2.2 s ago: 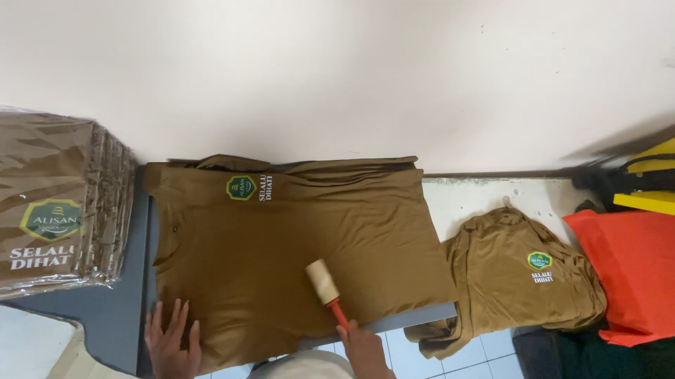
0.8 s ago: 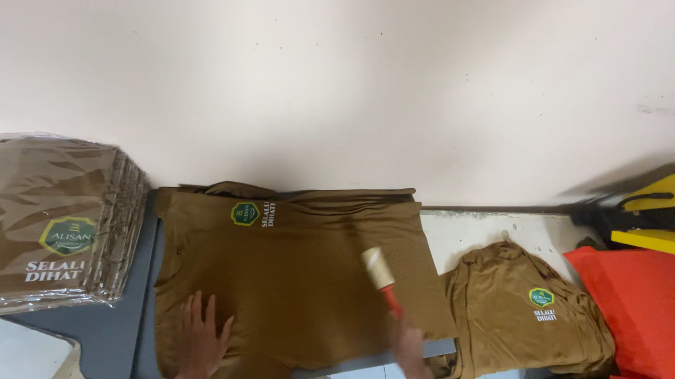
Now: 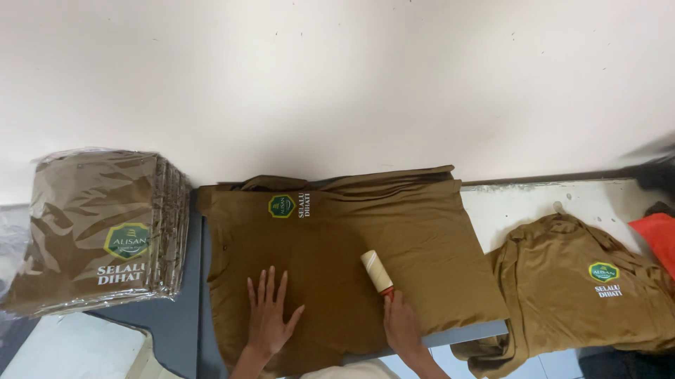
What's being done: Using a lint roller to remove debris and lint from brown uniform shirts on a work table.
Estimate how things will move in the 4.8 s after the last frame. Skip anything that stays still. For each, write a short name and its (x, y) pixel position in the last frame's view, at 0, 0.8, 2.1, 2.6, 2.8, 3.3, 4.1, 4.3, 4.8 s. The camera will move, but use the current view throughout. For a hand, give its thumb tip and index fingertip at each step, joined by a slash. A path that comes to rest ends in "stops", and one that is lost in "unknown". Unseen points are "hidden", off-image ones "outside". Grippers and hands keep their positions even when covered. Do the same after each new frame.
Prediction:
lint roller with red handle: (383, 284) (581, 268) (581, 323) (530, 341) (517, 310) (433, 290) (424, 266) (485, 254) (350, 306)
left hand: (303, 307)/(283, 274) (302, 307)/(288, 275) (310, 350)/(295, 309) (297, 339)/(274, 300) (291, 341)/(269, 303) (290, 342)/(266, 304) (277, 341)/(250, 315) (249, 356)/(225, 341) (268, 369)/(249, 376)
right hand: (384, 304)/(391, 302) (551, 286)/(563, 290) (566, 337)/(567, 344) (522, 361)/(520, 359) (507, 330)/(508, 332) (436, 305)/(445, 309) (434, 290)/(436, 280) (477, 270)/(482, 269) (371, 311)/(363, 302)

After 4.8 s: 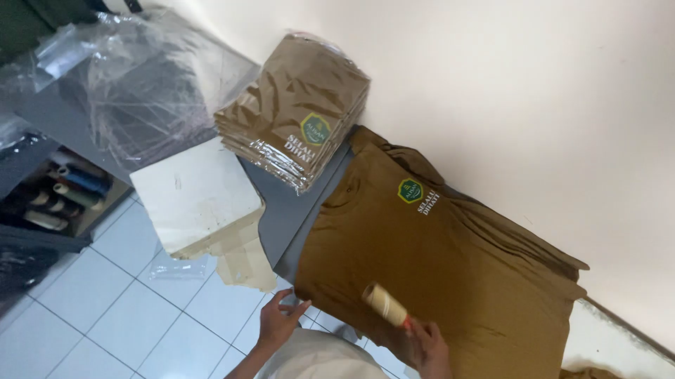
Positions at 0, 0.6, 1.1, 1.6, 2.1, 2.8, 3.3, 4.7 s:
lint roller with red handle: (397, 315) (394, 284) (384, 289) (370, 257) (360, 281) (372, 342) (404, 360) (487, 316)
brown long-sleeved shirt with logo: (443, 274) (423, 266) (429, 266) (429, 267) (427, 262) (426, 276) (428, 272) (499, 294)
left hand: (309, 304)/(291, 296) (302, 313)/(296, 314) (320, 304)/(315, 305) (320, 308)/(315, 303) (315, 305)/(312, 302) (302, 306)/(300, 304) (310, 330)/(302, 326) (408, 317)/(411, 311)
right hand: (411, 334)/(411, 321) (414, 290)/(412, 277) (401, 285)/(394, 276) (388, 268)/(382, 262) (376, 284)/(369, 275) (390, 345)/(385, 332) (415, 378)/(415, 366) (488, 337)/(492, 328)

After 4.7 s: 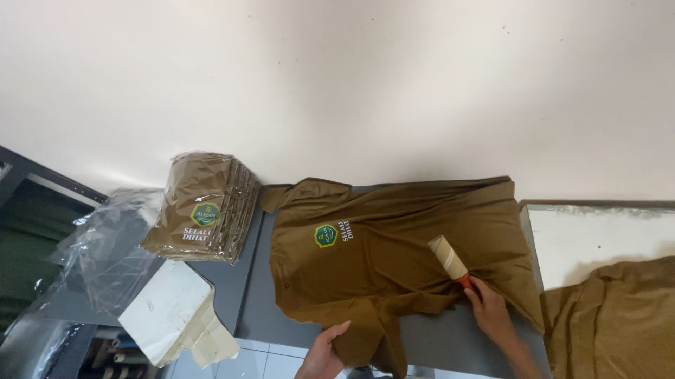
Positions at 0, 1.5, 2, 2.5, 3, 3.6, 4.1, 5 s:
lint roller with red handle: (457, 270) (458, 275) (440, 143) (494, 208) (552, 208) (517, 290) (554, 238) (600, 329)
brown long-sleeved shirt with logo: (401, 253) (397, 237) (358, 177) (341, 230) (357, 235) (374, 259) (380, 241) (367, 259)
left hand: (344, 322)/(357, 315) (381, 255)/(412, 246) (283, 150)/(309, 136) (318, 298)/(314, 280) (334, 265)/(340, 265) (370, 342)/(367, 348) (320, 245)/(335, 252) (363, 323)/(367, 311)
right hand: (467, 290)/(471, 277) (456, 289)/(467, 282) (457, 172)/(458, 164) (485, 200)/(488, 196) (529, 205)/(543, 200) (486, 299)/(502, 308) (511, 246)/(529, 244) (568, 324)/(589, 334)

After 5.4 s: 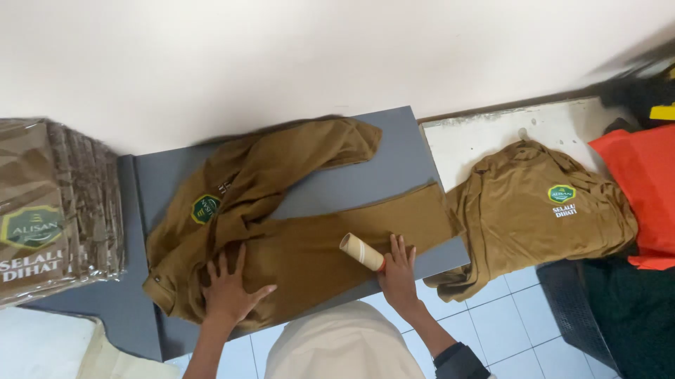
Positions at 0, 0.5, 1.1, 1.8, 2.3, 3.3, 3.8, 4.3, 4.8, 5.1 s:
lint roller with red handle: (372, 259) (333, 299) (478, 247) (489, 234) (369, 247) (306, 261) (451, 238) (420, 255) (278, 299) (324, 212)
left hand: (274, 286)/(244, 244) (249, 311)/(238, 269) (243, 311)/(231, 272) (240, 311)/(222, 272) (248, 316)/(237, 276) (235, 318)/(225, 289) (236, 317)/(226, 290) (258, 301)/(241, 267) (230, 298)/(228, 268) (232, 311)/(236, 277)
right hand: (383, 271)/(386, 261) (342, 313)/(350, 305) (469, 268)/(473, 275) (477, 260)/(483, 268) (384, 267)/(390, 268) (326, 279)/(334, 280) (433, 261)/(441, 270) (428, 281)/(430, 280) (305, 308)/(315, 300) (331, 243)/(342, 243)

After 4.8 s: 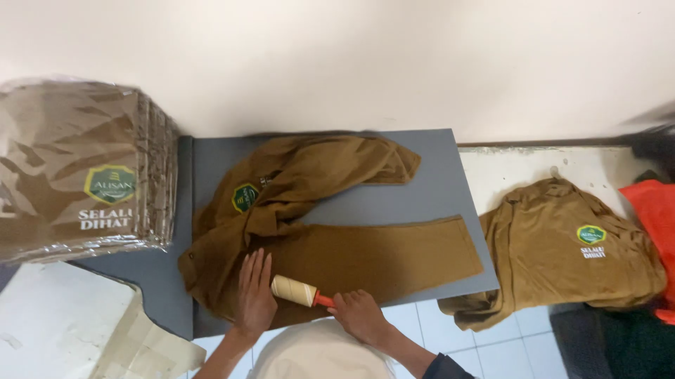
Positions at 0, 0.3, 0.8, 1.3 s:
lint roller with red handle: (308, 295) (360, 217) (476, 240) (469, 252)
left hand: (266, 285)/(269, 257) (265, 300)/(273, 267) (274, 298)/(269, 267) (308, 289)/(287, 259)
right hand: (333, 308)/(344, 302) (364, 248)/(374, 249) (463, 265)/(469, 269) (470, 279)/(476, 282)

